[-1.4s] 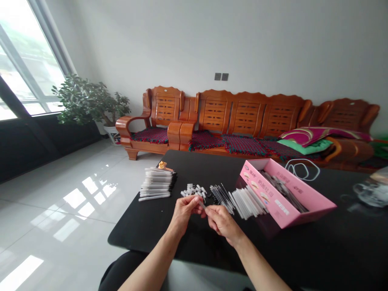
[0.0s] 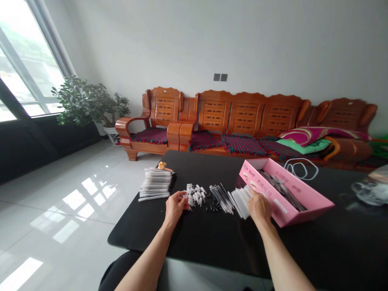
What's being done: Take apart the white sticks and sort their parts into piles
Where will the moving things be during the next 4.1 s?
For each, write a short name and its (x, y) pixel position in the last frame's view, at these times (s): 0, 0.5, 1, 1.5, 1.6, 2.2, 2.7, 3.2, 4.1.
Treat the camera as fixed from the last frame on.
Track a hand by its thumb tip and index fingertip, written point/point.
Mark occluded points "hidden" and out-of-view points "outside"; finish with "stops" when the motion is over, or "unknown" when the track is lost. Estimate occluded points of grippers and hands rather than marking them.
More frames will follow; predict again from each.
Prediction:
white pen barrel: (154, 197) (154, 197) (153, 200) (185, 200) (191, 201) stops
small white cap: hidden hidden (141, 201) (174, 197) (179, 196) (180, 190) stops
left hand: (190, 196)/(188, 194) (182, 196)/(183, 189) (165, 200)/(167, 198) (196, 202)/(199, 203) (201, 206)/(205, 207) (194, 194)/(197, 198) (194, 194)/(196, 200) stops
right hand: (253, 198)/(249, 192) (254, 196)/(250, 189) (243, 196)/(239, 190) (214, 201)/(211, 210) (211, 202)/(207, 214) (209, 204)/(206, 215) (207, 208)/(206, 215) (207, 207)/(206, 216) (206, 213)/(208, 216)

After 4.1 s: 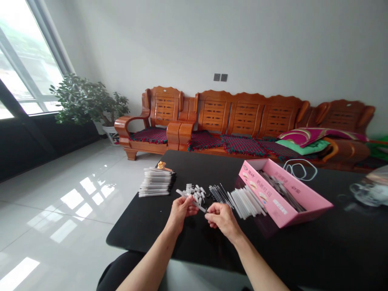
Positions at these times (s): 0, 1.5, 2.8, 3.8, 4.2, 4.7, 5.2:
white pen barrel: (192, 201) (176, 192) (206, 215) (204, 208) (236, 198) (251, 194) (250, 194)
small white cap: (179, 192) hidden (193, 197) (191, 196) (182, 194) (181, 194) hidden
thin pen refill with black tip: (207, 213) (222, 204) hidden hidden hidden hidden hidden
left hand: (194, 195)/(194, 201) (178, 187)/(180, 190) (194, 196)/(197, 196) (192, 194)/(193, 196) (183, 191)/(183, 194) (181, 197)/(181, 196) (166, 193)/(168, 191)
right hand: (205, 214)/(208, 216) (221, 205)/(220, 210) (207, 208)/(199, 216) (204, 210)/(204, 219) (233, 198)/(229, 195) (255, 198)/(253, 195) (254, 198)/(250, 193)

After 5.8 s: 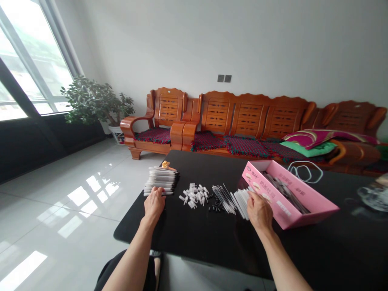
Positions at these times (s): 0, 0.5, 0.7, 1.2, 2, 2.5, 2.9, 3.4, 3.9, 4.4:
white pen barrel: (159, 193) (172, 193) (186, 198) (198, 199) (198, 197) (198, 198) (198, 198) (194, 196) stops
thin pen refill with black tip: hidden hidden hidden hidden hidden hidden (212, 209) (213, 208) (219, 202) hidden
left hand: (164, 195)/(164, 193) (176, 193)/(177, 195) (195, 200)/(197, 201) (200, 196)/(202, 200) (199, 194)/(201, 198) (199, 195)/(201, 198) (199, 195)/(201, 198) (196, 193)/(196, 196) stops
right hand: (251, 198)/(248, 192) (234, 198)/(231, 199) (218, 200)/(214, 210) (215, 202)/(213, 211) (213, 204)/(211, 214) (211, 207)/(211, 213) (211, 206)/(211, 212) (215, 207)/(216, 211) (220, 202)/(218, 202) (214, 208)/(213, 213)

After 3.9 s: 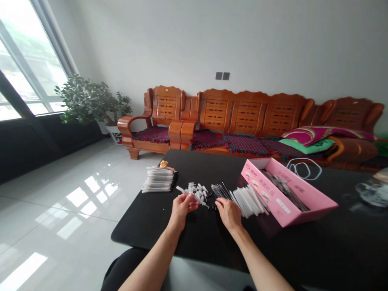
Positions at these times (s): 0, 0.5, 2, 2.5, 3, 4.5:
white pen barrel: (192, 196) (192, 197) (210, 214) (207, 209) (206, 209) (249, 196)
small white cap: (179, 188) (178, 188) (198, 199) (196, 198) (194, 198) hidden
left hand: (194, 194)/(195, 196) (192, 192)/(193, 195) (201, 197)/(205, 198) (199, 196)/(202, 201) (192, 191)/(194, 197) (168, 194)/(169, 189)
right hand: (219, 201)/(217, 201) (212, 207)/(212, 213) (209, 207)/(203, 217) (207, 208)/(206, 218) (206, 210)/(208, 219) (248, 196)/(245, 194)

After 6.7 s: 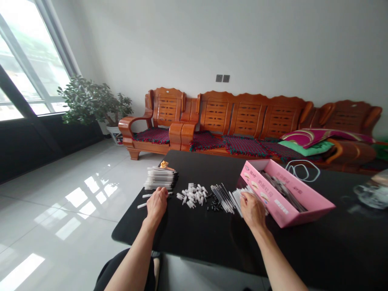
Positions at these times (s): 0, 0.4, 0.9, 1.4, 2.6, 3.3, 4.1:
white pen barrel: (152, 202) (151, 202) (165, 197) (196, 197) (194, 199) stops
small white cap: (140, 206) (139, 206) (153, 199) hidden (180, 188) stops
left hand: (166, 193)/(167, 196) (165, 193)/(166, 195) (178, 194)/(179, 195) (202, 202)/(206, 199) (194, 192)/(196, 197) stops
right hand: (243, 197)/(240, 195) (243, 197)/(240, 197) (230, 198)/(227, 200) (213, 200)/(209, 211) (208, 206)/(207, 214) stops

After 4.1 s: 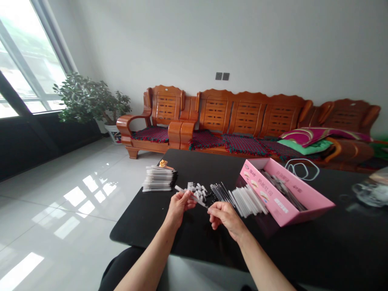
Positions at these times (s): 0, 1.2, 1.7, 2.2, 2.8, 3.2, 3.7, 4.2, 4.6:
white pen barrel: (192, 197) (194, 199) (173, 189) (175, 190) (184, 193) (201, 204) (208, 214) (206, 208) (208, 212)
small white cap: (178, 188) (181, 190) (160, 188) (165, 188) (172, 188) (182, 192) (195, 196) stops
thin pen refill with black tip: (208, 208) (217, 203) (230, 199) hidden hidden hidden hidden hidden hidden
left hand: (192, 191)/(193, 195) (195, 193)/(196, 197) (176, 185)/(177, 188) (180, 186)/(181, 189) (188, 190)/(188, 193) (199, 196)/(201, 200) stops
right hand: (209, 208)/(210, 214) (214, 201)/(214, 212) (234, 202)/(234, 208) (218, 242)/(217, 237) (221, 212)/(219, 209) (216, 202)/(212, 209) (209, 208)/(203, 216) (205, 206)/(206, 216) (208, 205)/(202, 216)

